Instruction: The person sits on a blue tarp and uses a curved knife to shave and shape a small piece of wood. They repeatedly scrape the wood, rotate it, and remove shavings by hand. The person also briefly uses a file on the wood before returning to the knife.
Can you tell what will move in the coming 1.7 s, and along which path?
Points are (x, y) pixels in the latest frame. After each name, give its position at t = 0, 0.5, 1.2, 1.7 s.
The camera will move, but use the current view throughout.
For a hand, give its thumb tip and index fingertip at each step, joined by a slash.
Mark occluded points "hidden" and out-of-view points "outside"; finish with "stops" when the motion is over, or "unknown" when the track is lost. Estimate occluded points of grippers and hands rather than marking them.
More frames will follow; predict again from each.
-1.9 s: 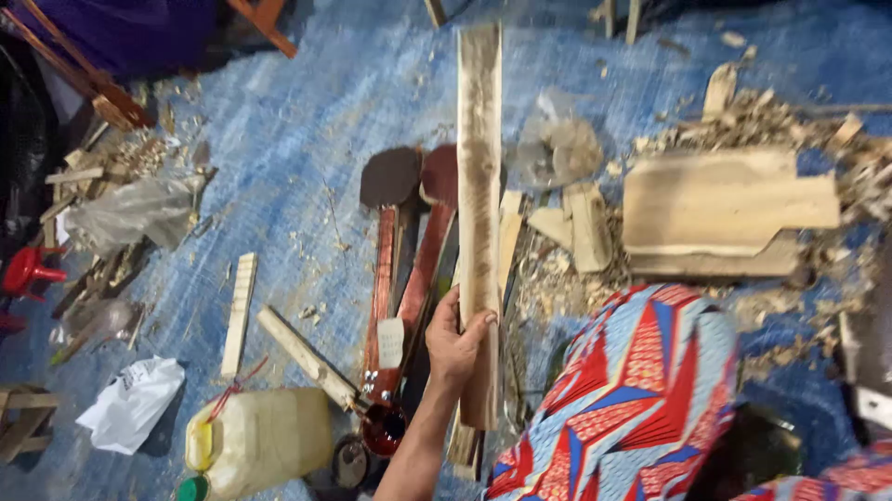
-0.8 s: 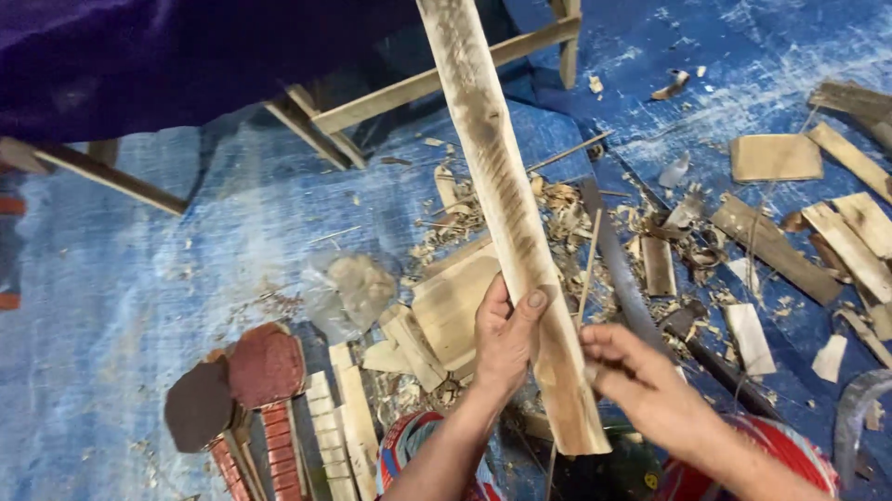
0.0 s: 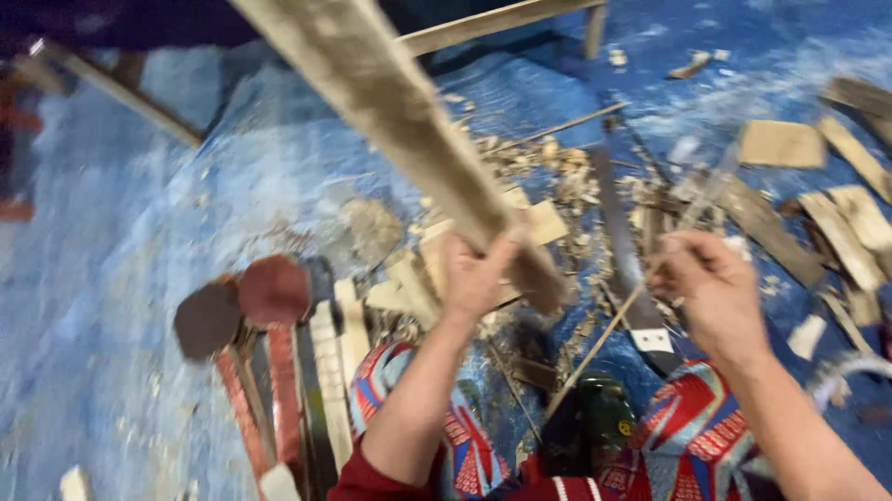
long wooden plank: (411, 132) (536, 183) (374, 208) (293, 197)
left hand: (521, 232)/(520, 217) (544, 252)/(554, 220) (409, 231)/(414, 222) (385, 226)/(404, 230)
right hand: (667, 249)/(666, 244) (616, 232)/(607, 230) (576, 295)/(581, 288) (530, 379)/(530, 379)

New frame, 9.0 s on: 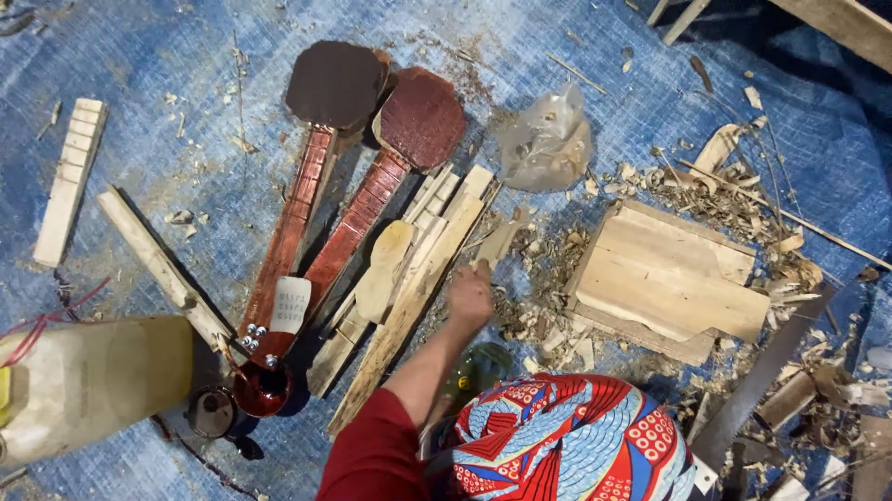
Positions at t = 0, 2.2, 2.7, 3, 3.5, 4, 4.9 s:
long wooden plank: hidden hidden hidden hidden outside (732, 376) (785, 432)
small flat wood offcut: (495, 246) (534, 356) (409, 253) (403, 248) (551, 400) hidden hidden
left hand: (484, 283)/(485, 261) (503, 364)/(505, 359) (401, 286)/(393, 263) (392, 282)/(374, 257) (863, 473)/(866, 282) (763, 303)/(759, 276) (859, 339)/(871, 298)

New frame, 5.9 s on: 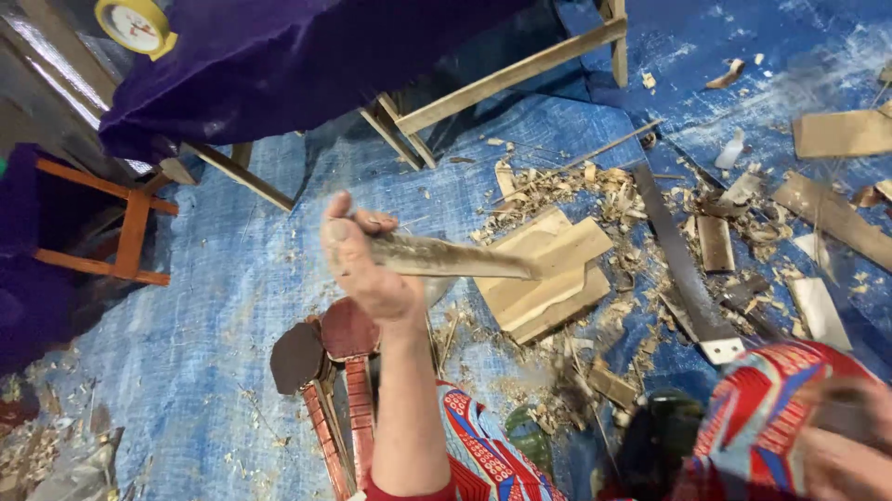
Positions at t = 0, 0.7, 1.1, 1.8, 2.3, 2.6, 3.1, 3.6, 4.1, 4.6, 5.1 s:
long wooden plank: (439, 259) (417, 263) (405, 248) (398, 245) (397, 246) (398, 244) (404, 247) (424, 240) (400, 261) (388, 268) (398, 266)
curved knife: hidden (555, 327) (548, 324) (523, 312) (540, 304) (520, 304) (516, 310) (520, 313) (543, 302) (501, 324) (481, 327)
left hand: (332, 227)/(338, 196) (335, 247)/(326, 227) (322, 228)/(313, 208) (307, 225)/(294, 209) (310, 228)/(294, 209) (324, 224)/(310, 194) (341, 216)/(338, 194) (361, 209)/(351, 194) (300, 253)/(327, 239) (296, 247)/(298, 227) (298, 259)/(303, 246)

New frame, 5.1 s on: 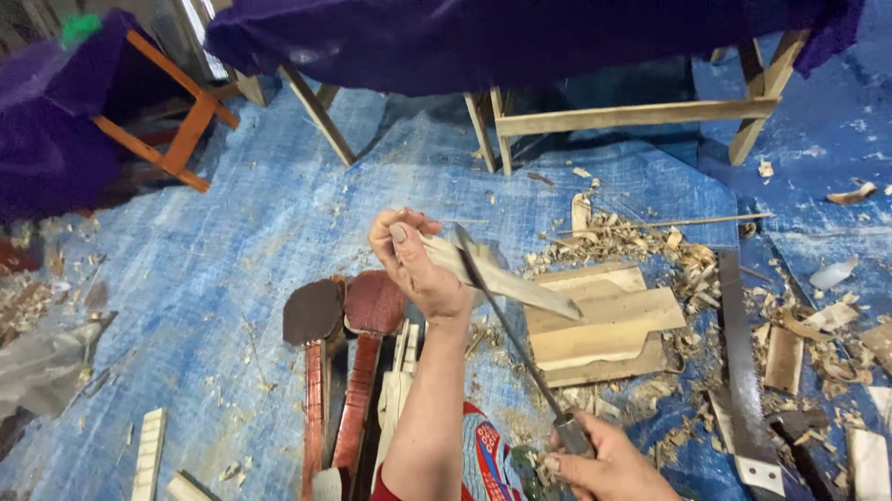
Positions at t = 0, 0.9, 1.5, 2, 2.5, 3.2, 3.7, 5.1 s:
long wooden plank: (495, 278) (507, 278) (567, 324) (758, 442) (760, 434) (786, 469) (787, 474) (781, 441)
curved knife: (527, 362) (576, 341) (688, 358) outside outside (834, 472) (827, 474) (884, 478)
left hand: (397, 234)/(403, 221) (407, 239)/(430, 194) (514, 301)/(591, 278) (729, 441)/(784, 420) (799, 457)/(785, 407) outside/(801, 434) (808, 499)/(797, 439) (780, 465)/(797, 436)
right hand: (550, 451)/(552, 438) (583, 420)/(586, 405) unknown

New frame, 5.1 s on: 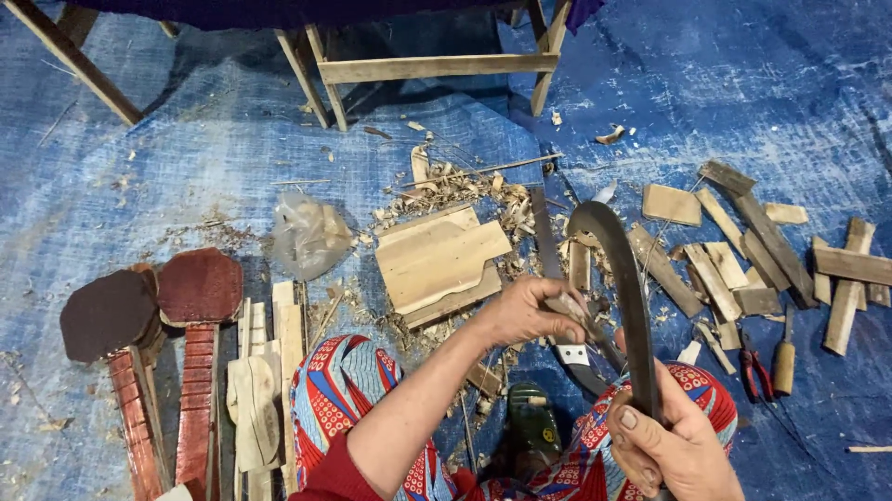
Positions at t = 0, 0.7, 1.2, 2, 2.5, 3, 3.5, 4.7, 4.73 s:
long wooden plank: (578, 317) (577, 335) (576, 328) (570, 321) (568, 315) (567, 315) (568, 316) (570, 304) (568, 303)
curved knife: (636, 320) (604, 333) (596, 329) (598, 322) stops
left hand: (579, 335)/(587, 310) (574, 354)/(587, 335) (571, 346)/(593, 325) (572, 346)/(594, 321) (572, 340)/(591, 315) (568, 341)/(591, 313) (571, 343)/(590, 320) (575, 333)/(579, 309) (574, 326)/(573, 308)
right hand: (618, 413)/(619, 338) (593, 423)/(588, 352) (586, 414)/(580, 352) (585, 417)/(580, 362) (583, 412)/(581, 346) (584, 416)/(585, 348) (590, 422)/(593, 349) (589, 405)/(585, 348) (592, 406)/(587, 355)

